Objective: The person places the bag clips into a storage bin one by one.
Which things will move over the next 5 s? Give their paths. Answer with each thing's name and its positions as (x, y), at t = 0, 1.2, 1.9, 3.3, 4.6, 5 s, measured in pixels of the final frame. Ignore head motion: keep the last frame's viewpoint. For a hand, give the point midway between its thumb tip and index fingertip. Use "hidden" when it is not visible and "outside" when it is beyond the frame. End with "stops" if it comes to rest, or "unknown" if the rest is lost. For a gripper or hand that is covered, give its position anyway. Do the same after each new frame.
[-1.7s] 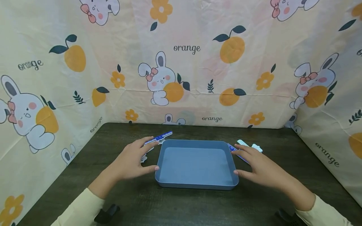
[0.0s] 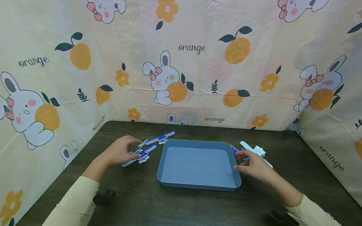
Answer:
black and white bag clip: (135, 150) (134, 151) (130, 147) (140, 147) (163, 150) (169, 152)
left hand: (140, 150) (132, 153) (129, 149) (138, 148) (160, 152) (166, 153)

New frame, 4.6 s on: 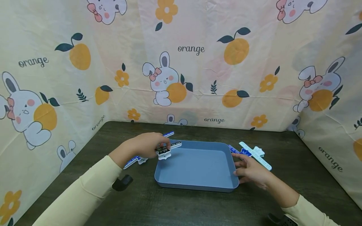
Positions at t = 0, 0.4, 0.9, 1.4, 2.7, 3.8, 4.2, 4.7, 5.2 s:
black and white bag clip: (163, 150) (169, 151) (176, 150) (182, 150) (192, 161) (195, 162) stops
left hand: (160, 152) (166, 153) (173, 151) (180, 150) (190, 161) (195, 162) (195, 160) (194, 160) (195, 155)

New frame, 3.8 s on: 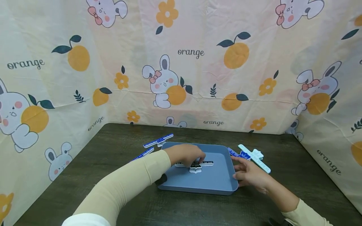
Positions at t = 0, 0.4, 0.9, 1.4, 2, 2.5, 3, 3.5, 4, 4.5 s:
left hand: (194, 164) (195, 163) (194, 163) (194, 158) (181, 151) (168, 153) (159, 154) (153, 157) (147, 159) (145, 159)

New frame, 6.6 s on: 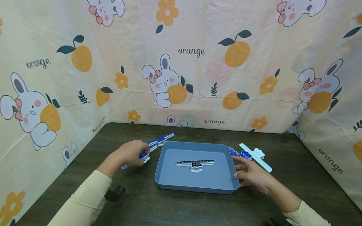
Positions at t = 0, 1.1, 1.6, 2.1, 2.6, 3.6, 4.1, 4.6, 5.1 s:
blue and white bag clip: (142, 156) (150, 149) (160, 148) (171, 148) (180, 149) (189, 155) (189, 158) stops
left hand: (145, 159) (152, 153) (162, 153) (173, 153) (181, 155) (190, 161) (189, 161) (191, 160) (193, 160)

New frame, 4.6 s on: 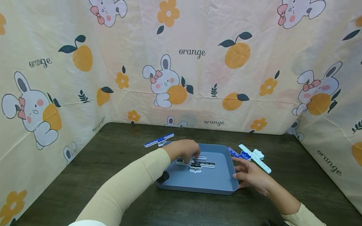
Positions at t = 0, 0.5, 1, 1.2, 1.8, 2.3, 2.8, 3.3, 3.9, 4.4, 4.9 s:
left hand: (191, 161) (193, 160) (194, 155) (194, 150) (181, 137) (171, 134) (162, 135) (162, 137) (161, 141) stops

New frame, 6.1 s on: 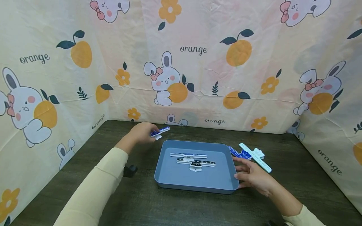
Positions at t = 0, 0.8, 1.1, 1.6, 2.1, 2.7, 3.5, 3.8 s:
blue and white bag clip: (156, 133) (164, 135) (167, 135) (172, 137) (179, 140) (189, 146) (201, 162) (204, 168)
left hand: (156, 136) (164, 138) (168, 140) (174, 142) (180, 145) (189, 152) (201, 166) (203, 172)

